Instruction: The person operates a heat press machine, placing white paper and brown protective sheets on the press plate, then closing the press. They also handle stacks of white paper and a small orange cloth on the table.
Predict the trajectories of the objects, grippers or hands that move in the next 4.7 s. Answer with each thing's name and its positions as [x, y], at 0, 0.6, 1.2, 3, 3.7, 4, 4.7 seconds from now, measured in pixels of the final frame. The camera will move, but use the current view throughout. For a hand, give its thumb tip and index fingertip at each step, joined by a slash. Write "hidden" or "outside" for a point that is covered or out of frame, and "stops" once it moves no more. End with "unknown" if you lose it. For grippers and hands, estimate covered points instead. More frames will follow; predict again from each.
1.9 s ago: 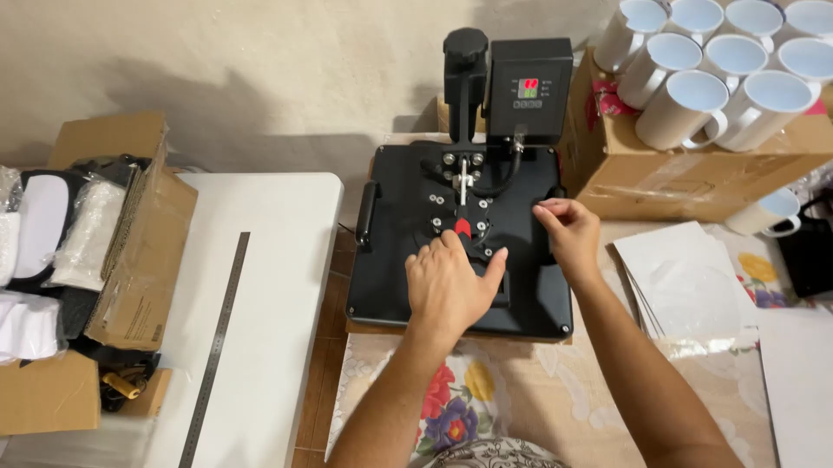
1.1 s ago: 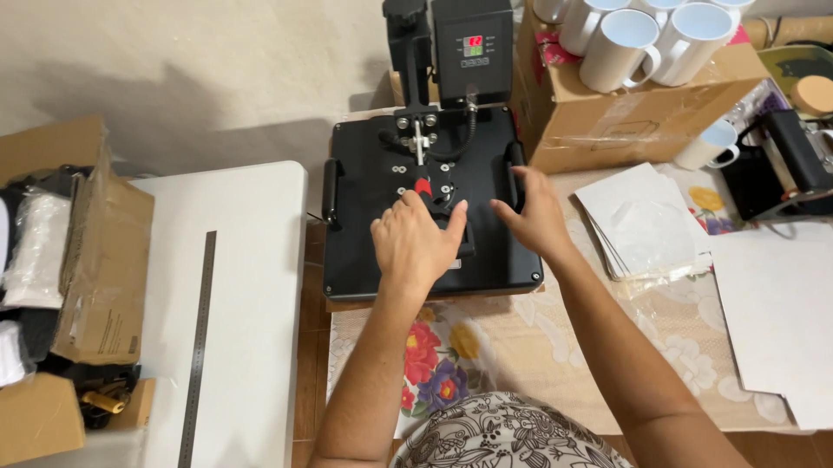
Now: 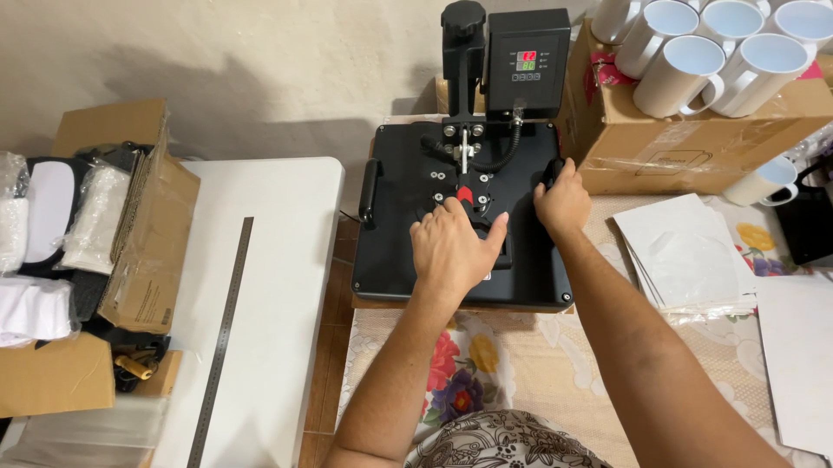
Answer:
left hand: [506, 220]/[459, 216] [505, 222]/[457, 217] [532, 249]/[472, 189] [460, 253]/[458, 198] [472, 271]/[476, 198] [473, 263]/[474, 201] [803, 373]/[769, 367]
right hand: [542, 185]/[571, 161] [543, 186]/[571, 161] [546, 212]/[567, 175] [758, 400]/[730, 373] [650, 373]/[670, 375] [555, 330]/[553, 314] outside

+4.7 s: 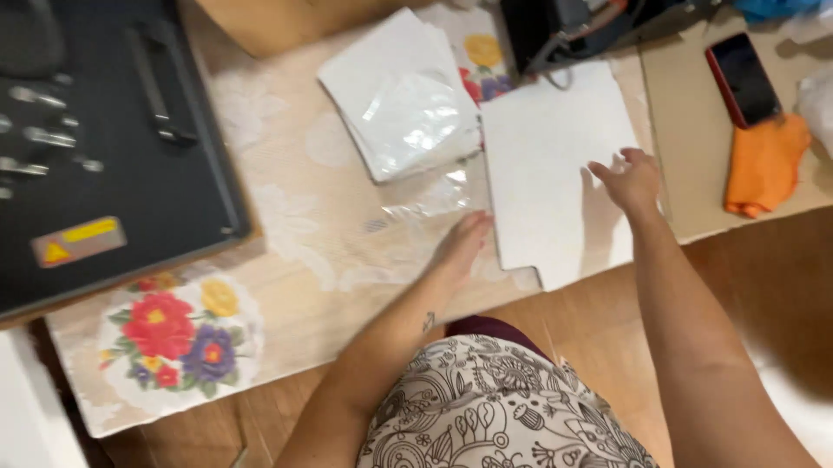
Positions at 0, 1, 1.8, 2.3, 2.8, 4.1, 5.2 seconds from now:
stack of large white paper sheets: [562, 172] [565, 176] [569, 173] [544, 187] [551, 191] [608, 203] [619, 202]
left hand: [494, 215]/[484, 209] [554, 195]/[515, 207] [587, 208]/[563, 183] [536, 208]/[493, 206] [551, 205]/[512, 193] [552, 229]/[505, 189] [549, 199]/[555, 187]
right hand: [592, 166]/[623, 153] [601, 150]/[629, 155] [592, 149]/[601, 165] [591, 159]/[609, 163] [587, 172]/[612, 166] [620, 213]/[650, 168] [652, 207]/[683, 189]

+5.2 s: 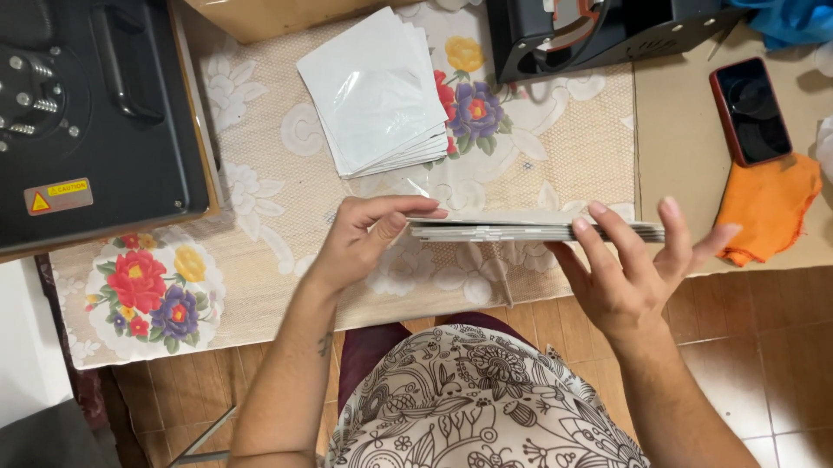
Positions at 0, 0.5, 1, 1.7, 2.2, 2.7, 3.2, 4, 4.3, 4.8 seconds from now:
stack of large white paper sheets: [536, 229] [523, 223] [514, 220] [520, 204] [515, 199] stops
left hand: [406, 218]/[435, 206] [395, 187]/[399, 192] [402, 228]/[413, 228] [402, 194]/[422, 198] [409, 196]/[418, 188] [399, 236]/[434, 209] [420, 214]/[437, 191] [420, 254]/[433, 195] [419, 249]/[437, 196] [423, 247]/[436, 199]
right hand: [544, 240]/[574, 226] [509, 249]/[534, 230] [488, 243]/[486, 222] [481, 240]/[478, 216] [471, 239]/[479, 208] [476, 235]/[478, 227] [484, 244]/[477, 240] [492, 258]/[480, 247] stops

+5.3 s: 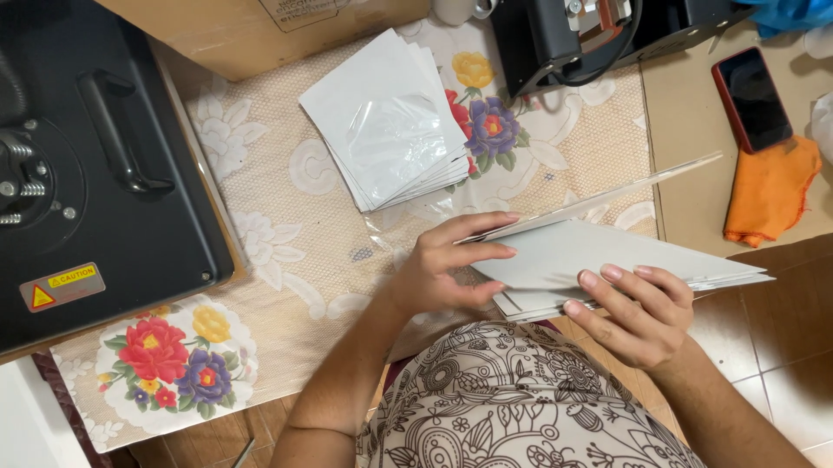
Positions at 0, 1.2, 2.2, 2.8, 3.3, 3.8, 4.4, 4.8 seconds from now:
stack of large white paper sheets: [601, 250] [606, 260] [606, 266] [607, 269] [607, 269] [606, 254] [615, 262] [614, 255]
left hand: [504, 285]/[512, 253] [483, 252]/[515, 239] [503, 312]/[517, 248] [504, 322]/[520, 250] [507, 314]/[520, 250] [486, 251]/[524, 257] [518, 302]/[531, 259] [499, 253]/[510, 248]
right hand: [582, 311]/[568, 305] [574, 298]/[568, 290] [569, 317]/[570, 308] [578, 322]/[570, 317] [577, 321]/[569, 316] [569, 298]/[573, 297] [569, 314]/[570, 308] [569, 311]/[569, 308]

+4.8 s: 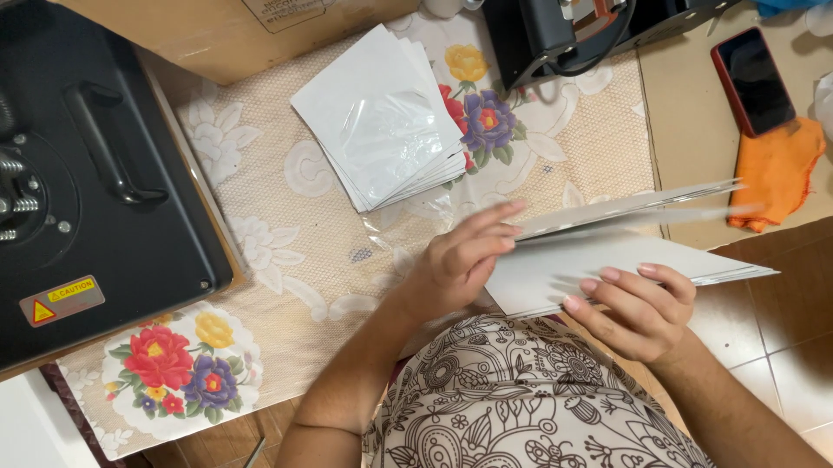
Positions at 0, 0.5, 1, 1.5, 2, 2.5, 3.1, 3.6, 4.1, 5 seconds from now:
left hand: [495, 249]/[505, 244] [494, 340]/[524, 245] [504, 316]/[524, 244] [506, 313]/[522, 240] [503, 257]/[526, 235] [501, 323]/[521, 245] [504, 316]/[521, 249] [503, 324]/[522, 250] [500, 324]/[522, 247] [504, 308]/[519, 244]
right hand: [569, 305]/[568, 303] [568, 308]/[571, 303] [580, 309]/[572, 305] [570, 311]/[568, 310] [571, 298]/[566, 305] [579, 309]/[578, 305] [578, 321]/[575, 316] stops

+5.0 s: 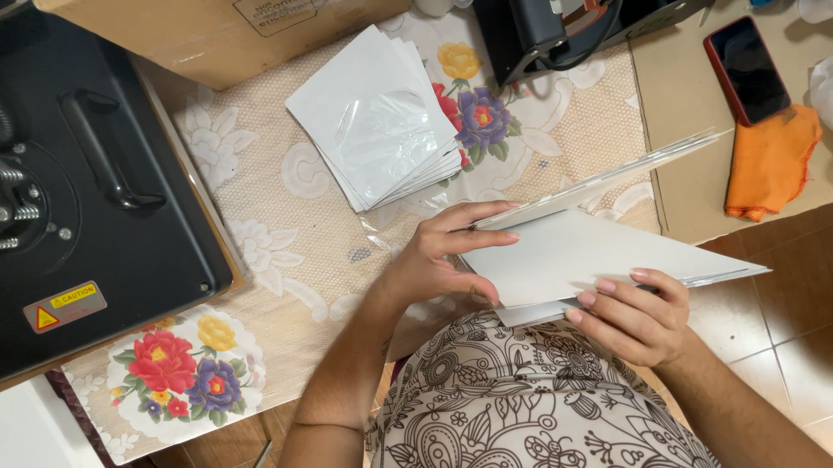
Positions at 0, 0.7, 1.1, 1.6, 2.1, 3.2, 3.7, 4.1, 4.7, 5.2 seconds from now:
stack of large white paper sheets: [591, 237] [589, 234] [586, 231] [588, 228] [587, 228] [589, 227] [589, 228] [589, 228] [596, 214] [590, 223]
left hand: [500, 303]/[512, 239] [505, 272]/[508, 221] [500, 316]/[508, 214] [501, 292]/[509, 210] [498, 278]/[510, 211] [498, 288]/[510, 213] [509, 309]/[509, 213] [507, 308]/[509, 212] [511, 267]/[472, 193] [541, 289]/[498, 213]
right hand: [574, 316]/[573, 311] [570, 312]/[573, 304] [575, 306]/[574, 303] [577, 303]/[574, 301] [571, 305]/[570, 303] [571, 311]/[566, 307] [574, 313]/[564, 307] [569, 313]/[563, 309] [604, 227]/[801, 182] [580, 236]/[648, 161]

